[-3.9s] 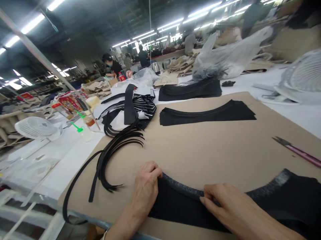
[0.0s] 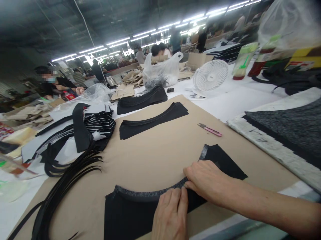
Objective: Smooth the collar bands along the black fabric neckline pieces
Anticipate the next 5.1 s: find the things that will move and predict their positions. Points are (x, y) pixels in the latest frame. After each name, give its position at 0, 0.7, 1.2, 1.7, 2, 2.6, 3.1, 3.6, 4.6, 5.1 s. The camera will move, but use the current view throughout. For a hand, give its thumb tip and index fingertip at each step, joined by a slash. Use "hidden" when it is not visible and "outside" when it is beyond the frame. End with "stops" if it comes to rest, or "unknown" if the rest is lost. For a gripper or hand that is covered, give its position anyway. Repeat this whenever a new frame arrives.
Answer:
narrow black collar band: (160, 195) (170, 192) (170, 190) (170, 189) (165, 194) (174, 191) (174, 190) (175, 189) (175, 188) (171, 191)
left hand: (177, 207)/(184, 189) (179, 198)/(187, 187) (181, 198)/(188, 185) (179, 197)/(188, 185) (185, 193)/(194, 181) (194, 187)/(200, 171) (195, 182)/(199, 170) (195, 181)/(199, 171) (194, 181)/(199, 170) (201, 184)/(198, 177)
right hand: (189, 180)/(192, 182) (206, 167)/(207, 170) (203, 167)/(207, 169) (202, 167)/(206, 167) (201, 167)/(203, 165) (210, 152)/(203, 151) (210, 152)/(203, 150) (209, 151)/(205, 149) (208, 150)/(209, 150) unknown

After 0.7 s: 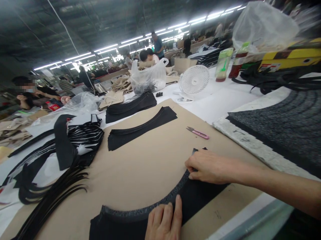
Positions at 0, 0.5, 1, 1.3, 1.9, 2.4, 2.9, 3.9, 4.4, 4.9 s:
narrow black collar band: (160, 206) (160, 203) (160, 203) (155, 209) (164, 204) (164, 202) (165, 202) (166, 200) (162, 204) (140, 220)
left hand: (170, 211)/(177, 197) (172, 210)/(179, 196) (171, 210)/(178, 195) (176, 205)/(184, 190) (185, 196)/(190, 178) (185, 191)/(189, 177) (185, 190)/(189, 178) (185, 189)/(189, 177) (191, 193)/(188, 185) outside/(95, 223)
right hand: (195, 174)/(196, 177) (191, 174)/(196, 176) (191, 174)/(195, 174) (191, 174)/(193, 171) (198, 157)/(192, 156) (199, 157)/(192, 155) (198, 155)/(193, 154) (197, 154)/(198, 155) unknown

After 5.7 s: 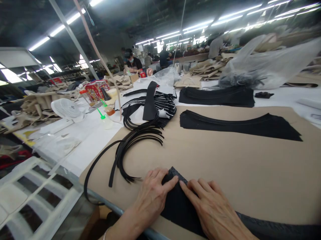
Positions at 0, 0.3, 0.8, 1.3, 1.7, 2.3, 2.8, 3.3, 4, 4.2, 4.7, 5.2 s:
narrow black collar band: (236, 217) (232, 212) (228, 212) (226, 211) (222, 209) (226, 212) (223, 208) (222, 208) (223, 210) (225, 210) (229, 211) (229, 213)
black fabric neckline piece: (196, 220) (196, 220) (196, 220) (196, 220) (196, 220) (206, 226) (199, 223) (196, 223) (194, 224) (197, 223) (196, 225) (194, 226)
left hand: (166, 185)/(179, 177) (164, 185)/(179, 177) (164, 185)/(179, 178) (164, 185)/(178, 177) (165, 185)/(178, 178) (179, 181)/(189, 176) (181, 180)/(188, 184) (182, 179)/(189, 187) (179, 183)/(188, 186) (172, 174)/(183, 177) (168, 179)/(178, 180) (166, 182)/(177, 180)
right hand: (195, 199)/(180, 186) (214, 208)/(195, 196) (221, 216)/(202, 205) (216, 212)/(199, 204) (211, 203)/(208, 197) (197, 194)/(195, 188) (193, 190)/(192, 190) (199, 193)/(188, 192) (201, 204)/(189, 193) (199, 196)/(190, 188) (187, 191)/(180, 183) (188, 190)/(180, 178)

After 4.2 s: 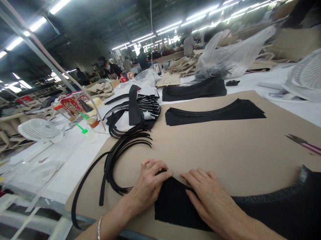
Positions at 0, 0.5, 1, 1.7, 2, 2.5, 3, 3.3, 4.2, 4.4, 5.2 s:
black fabric neckline piece: (196, 215) (192, 217) (189, 218) (196, 217) (194, 216) (193, 217) (195, 220) (194, 217) (183, 220) (182, 220) (177, 217)
left hand: (162, 175)/(173, 175) (158, 181)/(168, 180) (157, 185)/(168, 179) (154, 188)/(167, 179) (154, 188)/(167, 179) (153, 188)/(167, 179) (154, 188)/(166, 179) (154, 188)/(166, 179) (153, 190)/(164, 180) stops
right hand: (190, 189)/(180, 184) (178, 188)/(171, 182) (179, 187)/(170, 177) (175, 188)/(168, 170) (172, 192)/(166, 172) (170, 194)/(161, 174) (171, 195)/(162, 173) (172, 190)/(162, 170) (164, 202)/(161, 175) (165, 203)/(160, 174) (165, 196)/(159, 174)

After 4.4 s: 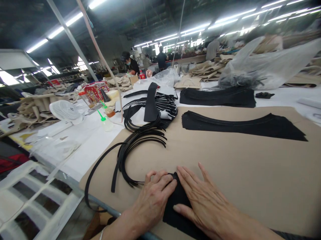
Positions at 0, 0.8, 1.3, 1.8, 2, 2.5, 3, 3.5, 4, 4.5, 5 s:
narrow black collar band: (241, 221) (235, 217) (241, 219) (242, 219) (238, 216) (241, 215) (238, 217) (240, 217) (239, 217) (243, 220) (245, 221)
black fabric neckline piece: (198, 231) (193, 226) (203, 228) (201, 231) (212, 237) (233, 239) (228, 239) (229, 237) (228, 238) outside outside
left hand: (168, 191)/(179, 183) (167, 192)/(179, 182) (165, 188)/(178, 182) (166, 182)/(179, 173) (166, 181)/(179, 173) (185, 186)/(197, 182) (194, 197)/(208, 204) (198, 201)/(208, 206) (196, 210)/(209, 203) (196, 208)/(209, 202) (209, 209)/(226, 219)
right hand: (179, 207)/(178, 176) (179, 200)/(176, 176) (184, 202)/(179, 171) (183, 205)/(178, 178) (186, 203)/(180, 175) (212, 206)/(202, 188) (216, 208)/(210, 206) (220, 211)/(211, 212) (221, 215)/(209, 212) (223, 216)/(219, 210) (237, 224)/(236, 221)

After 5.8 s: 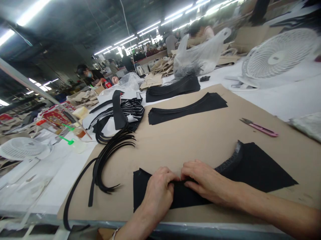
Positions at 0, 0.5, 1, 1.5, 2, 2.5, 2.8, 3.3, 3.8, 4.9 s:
narrow black collar band: (187, 180) (185, 182) (183, 183) (184, 183) (185, 184) (185, 183) (186, 184) (188, 183) (190, 180) (189, 186)
black fabric neckline piece: (188, 196) (190, 197) (184, 197) (184, 197) (185, 198) (186, 198) (186, 197) (196, 196) (202, 194) (213, 200)
left hand: (168, 184)/(182, 183) (169, 205)/(179, 185) (164, 199)/(173, 183) (143, 184)/(151, 173) (144, 186)/(151, 173) (152, 192)/(162, 178) (150, 191)/(162, 178) (185, 190)/(192, 181) (190, 184)/(202, 183) (200, 194)/(214, 186)
right hand: (188, 183)/(185, 185) (193, 186)/(188, 189) (191, 188)/(180, 188) (192, 187)/(180, 188) (193, 186)/(180, 187) (192, 188)/(180, 186) (191, 187)/(180, 187) (204, 185)/(199, 179) (208, 180)/(205, 184) (224, 188)/(216, 185)

